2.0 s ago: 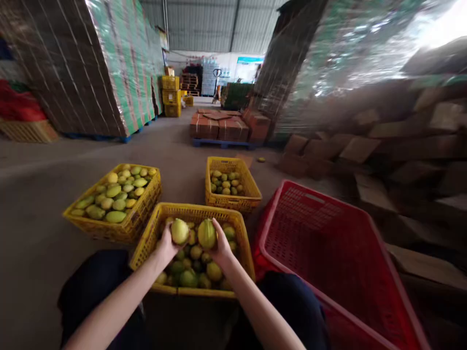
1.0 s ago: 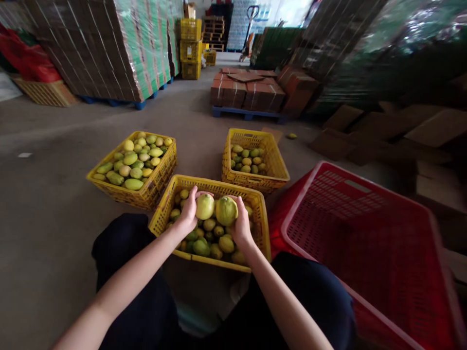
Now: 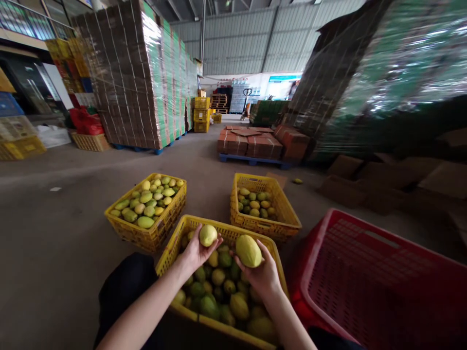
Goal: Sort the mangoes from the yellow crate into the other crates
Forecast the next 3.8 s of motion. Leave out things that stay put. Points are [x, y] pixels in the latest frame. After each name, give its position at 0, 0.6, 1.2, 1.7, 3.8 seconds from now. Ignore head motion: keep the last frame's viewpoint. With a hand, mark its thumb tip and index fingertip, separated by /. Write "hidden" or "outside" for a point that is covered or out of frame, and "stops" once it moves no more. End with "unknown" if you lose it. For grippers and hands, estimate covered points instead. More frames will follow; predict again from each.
small pale yellow mango: [208, 235] [212, 226] [218, 231] [209, 233] [213, 253]
large yellow-green mango: [248, 251] [245, 240] [243, 239] [241, 240] [234, 260]
left hand: [203, 224]/[215, 228] [210, 218]/[211, 218] [226, 244]/[219, 221] [204, 220]/[211, 222] [208, 228]/[220, 241]
right hand: [252, 240]/[247, 239] [249, 234]/[248, 232] [235, 246]/[248, 229] [249, 238]/[243, 235] [245, 239]/[233, 249]

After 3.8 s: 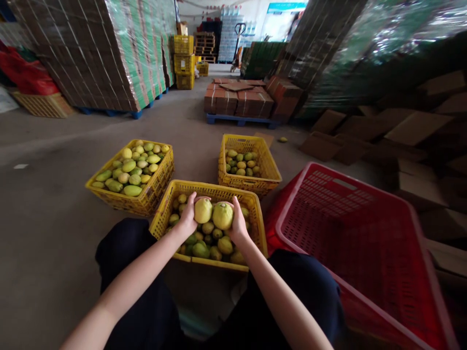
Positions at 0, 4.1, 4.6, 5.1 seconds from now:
light green mango: hidden [226, 218] [242, 217] [262, 216]
left hand: [197, 190]/[209, 200] [222, 224]/[223, 219] [221, 232]/[220, 223] unknown
right hand: [232, 196]/[221, 205] [224, 210]/[224, 212] unknown

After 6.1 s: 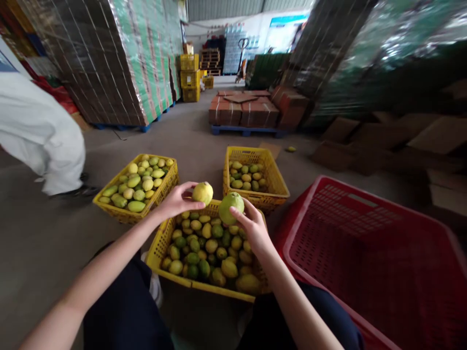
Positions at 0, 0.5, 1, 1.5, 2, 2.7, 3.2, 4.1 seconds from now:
light green mango: [231, 208] [230, 214] [230, 215] [229, 215] [231, 214] [225, 220] [230, 222] [234, 221]
small yellow mango: [203, 193] [211, 207] [211, 210] [209, 210] [212, 208] [210, 208] [211, 206] [202, 208]
left hand: [203, 201]/[203, 186] [216, 217]/[211, 200] [207, 212]/[212, 200] [205, 211]/[212, 201] [214, 216]/[213, 197] [214, 209]/[215, 203] [205, 202]/[207, 201] [199, 201]/[207, 201]
right hand: [232, 205]/[231, 198] [220, 218]/[232, 204] [224, 221]/[233, 205] [224, 220]/[233, 206] [225, 218]/[238, 203] [229, 211]/[227, 210] [235, 205]/[231, 210] [242, 210]/[231, 210]

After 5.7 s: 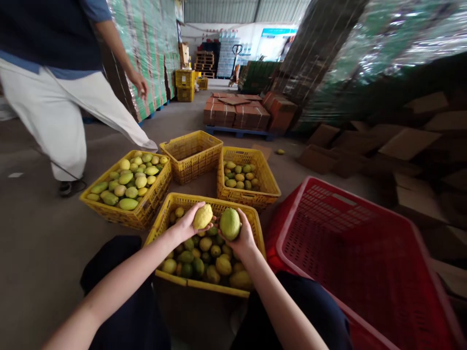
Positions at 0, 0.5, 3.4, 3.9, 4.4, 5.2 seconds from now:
light green mango: [230, 224] [229, 224] [245, 222] hidden hidden hidden
small yellow mango: [203, 217] [200, 212] [213, 190] stops
left hand: [204, 203]/[210, 210] [196, 202]/[209, 204] [209, 206]/[212, 205] [190, 253]/[187, 255] [183, 269]/[182, 272] [196, 234]/[196, 233]
right hand: [234, 209]/[227, 212] [232, 211]/[226, 213] [251, 209]/[244, 206] [231, 225]/[230, 227] [208, 234]/[210, 223] [237, 216]/[243, 202]

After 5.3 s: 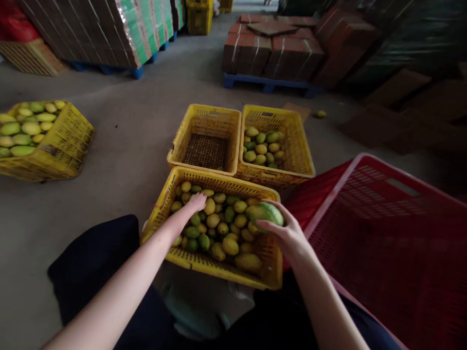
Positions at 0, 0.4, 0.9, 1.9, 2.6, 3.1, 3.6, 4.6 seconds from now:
large bumpy green mango: [265, 216] [268, 213] [269, 213] [261, 219] [263, 223] [252, 219] [244, 218] [261, 205]
slender yellow mango: hidden hidden [217, 183] [223, 207] [226, 210] [226, 208] [222, 204] [226, 205]
left hand: [204, 204]/[206, 200] [206, 199]/[208, 192] [218, 183]/[215, 184] [222, 212]/[229, 196] [216, 210]/[234, 195] [224, 203]/[232, 203] [220, 192]/[226, 202] [226, 220]/[227, 192]
right hand: [256, 222]/[262, 202] [260, 214]/[261, 200] [272, 203]/[260, 203] [246, 221]/[280, 207] [252, 226]/[286, 217] [258, 208]/[248, 204] [251, 197]/[233, 212] [247, 220]/[273, 194]

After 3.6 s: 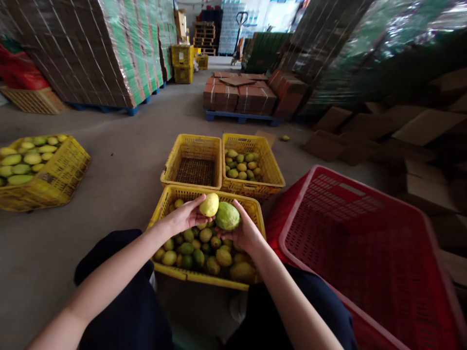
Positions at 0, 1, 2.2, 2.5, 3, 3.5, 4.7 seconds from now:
large bumpy green mango: [228, 216] [236, 200] [231, 205] [225, 216] [228, 212] [230, 216] [231, 224]
slender yellow mango: [209, 205] [211, 202] [210, 203] [201, 205] [197, 207] [200, 211] [196, 216]
left hand: [207, 195]/[213, 204] [212, 214]/[212, 193] [203, 200]/[209, 198] [201, 194]/[208, 197] [199, 194]/[204, 197] [200, 197]/[212, 197] [202, 195]/[208, 211]
right hand: [231, 198]/[219, 212] [227, 213]/[244, 191] [243, 203]/[235, 198] [235, 207]/[229, 204] [234, 200]/[228, 203] [234, 199]/[229, 204] [237, 208]/[229, 211]

